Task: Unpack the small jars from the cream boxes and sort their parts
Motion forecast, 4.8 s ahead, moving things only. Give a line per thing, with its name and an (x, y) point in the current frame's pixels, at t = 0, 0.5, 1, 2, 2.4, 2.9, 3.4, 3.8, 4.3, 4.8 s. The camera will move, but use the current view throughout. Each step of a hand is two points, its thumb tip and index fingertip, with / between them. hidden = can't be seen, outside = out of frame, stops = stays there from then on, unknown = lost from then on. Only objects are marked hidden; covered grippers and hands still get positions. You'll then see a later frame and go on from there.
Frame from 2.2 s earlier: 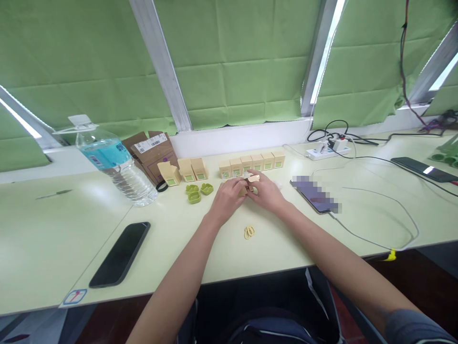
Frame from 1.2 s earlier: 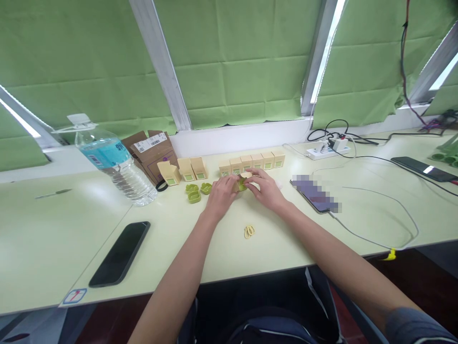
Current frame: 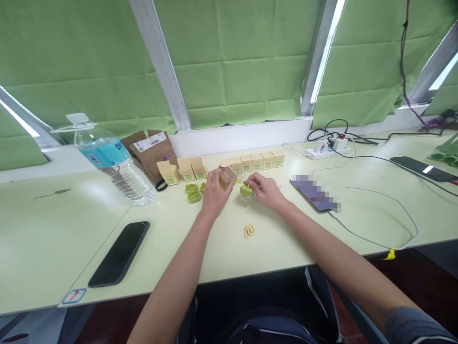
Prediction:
small cream cardboard box: (228, 177) (231, 183) (237, 192) (208, 162) (212, 169) stops
left hand: (230, 182)/(225, 170) (235, 184)/(228, 172) (235, 183)/(225, 165) (216, 165)/(206, 154) (212, 169)/(209, 160) (213, 169)/(208, 153) (235, 180)/(236, 180) (244, 190)/(252, 185) (241, 188)/(241, 189) (240, 186)/(239, 188)
right hand: (250, 183)/(247, 184) (249, 188)/(246, 190) (250, 186)/(247, 189) (251, 185)/(248, 188) (251, 185)/(248, 188) (250, 185)/(247, 187) (244, 192)/(241, 179) (244, 202)/(244, 173) (242, 202)/(243, 175) (243, 198)/(240, 177)

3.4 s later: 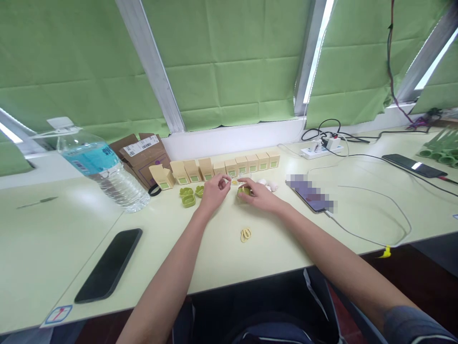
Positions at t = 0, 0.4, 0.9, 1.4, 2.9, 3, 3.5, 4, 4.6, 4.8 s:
green ring-shaped jar insert: (245, 191) (245, 194) (240, 192) (237, 192) (236, 188) (235, 188) (234, 188) (223, 181) (218, 199) (224, 205)
small clear jar: (243, 199) (244, 199) (241, 198) (240, 196) (243, 190) (243, 191) (242, 192) (243, 191) (240, 189) (240, 188)
small white egg-shaped piece: hidden hidden hidden hidden (243, 190) (242, 191) (240, 191) (229, 183) hidden hidden
left hand: (230, 183)/(231, 182) (240, 193)/(247, 187) (236, 191)/(237, 192) (235, 189)/(235, 191) (231, 186)/(231, 192) (231, 186)/(231, 191) (230, 185)/(232, 188) (217, 177)/(218, 180) (220, 178)/(222, 182) (234, 186)/(236, 183)
right hand: (239, 195)/(237, 181) (240, 205)/(239, 175) (238, 205)/(239, 177) (239, 201)/(235, 179) (238, 195)/(234, 178) stops

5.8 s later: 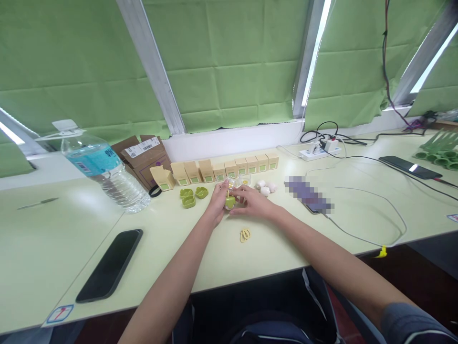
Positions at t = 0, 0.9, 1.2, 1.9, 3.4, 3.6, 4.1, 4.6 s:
green ring-shaped jar insert: (230, 202) (237, 197) (238, 198) (236, 198) (237, 187) (235, 187) (233, 190) (234, 195)
small clear jar: (230, 185) (210, 183) (212, 183) (217, 181) (212, 186) stops
small white egg-shaped piece: hidden (234, 202) (235, 202) hidden (240, 189) stops
left hand: (229, 178)/(229, 185) (211, 179)/(207, 169) (212, 183)/(211, 175) (220, 179)/(221, 176) (235, 187)/(236, 187) stops
right hand: (230, 215)/(227, 197) (233, 207)/(239, 199) (233, 208)/(240, 200) (234, 208)/(233, 195) (239, 196)/(235, 183) (238, 194)/(233, 183) stops

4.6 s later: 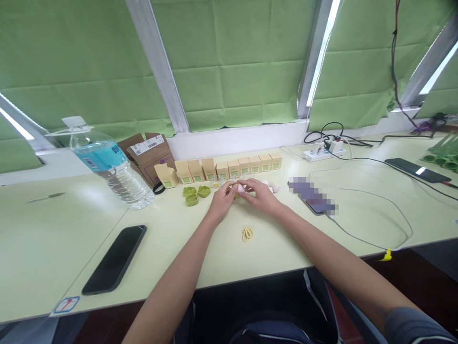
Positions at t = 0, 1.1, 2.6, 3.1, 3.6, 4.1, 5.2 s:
small white egg-shaped piece: (240, 189) (243, 192) (243, 194) (242, 193) (244, 187) (253, 177) (258, 187)
left hand: (238, 186)/(240, 185) (241, 189)/(242, 190) (239, 192)/(243, 191) (238, 190)/(243, 190) (245, 193)/(243, 185) stops
right hand: (240, 193)/(235, 183) (238, 197)/(236, 190) (242, 196)/(244, 195) (239, 196)/(241, 192) (243, 189)/(240, 184) (252, 180)/(251, 172) (260, 191)/(254, 187)

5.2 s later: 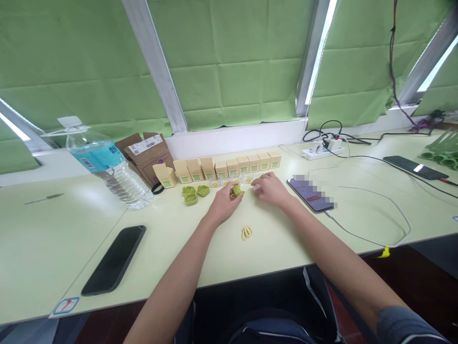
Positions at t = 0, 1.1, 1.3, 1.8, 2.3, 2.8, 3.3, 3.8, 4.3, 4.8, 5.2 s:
right hand: (259, 190)/(253, 186) (246, 191)/(240, 189) (247, 189)/(243, 191) (248, 189)/(245, 193) (247, 189)/(244, 191) (248, 191)/(252, 198) (244, 190)/(241, 195) (242, 190)/(241, 191) (245, 192)/(243, 193) (245, 191)/(243, 193) (247, 187)/(245, 188)

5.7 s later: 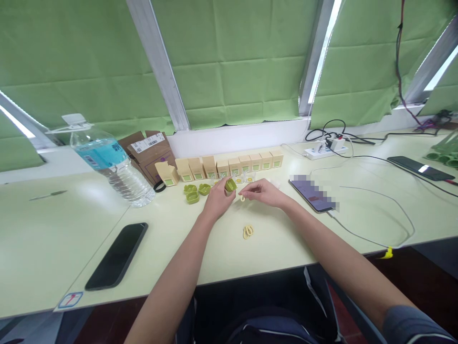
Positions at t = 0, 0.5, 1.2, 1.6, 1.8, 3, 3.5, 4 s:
green ring-shaped jar insert: (230, 185) (231, 186) (222, 186) (214, 194) (217, 196) (206, 187) (207, 195) (207, 195)
yellow rubber band: (243, 197) (247, 223) (249, 229) stops
left hand: (234, 192)/(233, 178) (235, 192)/(234, 178) (227, 191)/(223, 182) (220, 196)/(214, 199) (219, 200)/(211, 203) (212, 196)/(205, 198) (208, 175)/(208, 179) (227, 168)/(227, 156)
right hand: (243, 195)/(239, 197) (249, 225)/(247, 224) (242, 218)/(251, 221) (242, 218)/(252, 220) (243, 219)/(251, 220) (241, 216)/(254, 217) stops

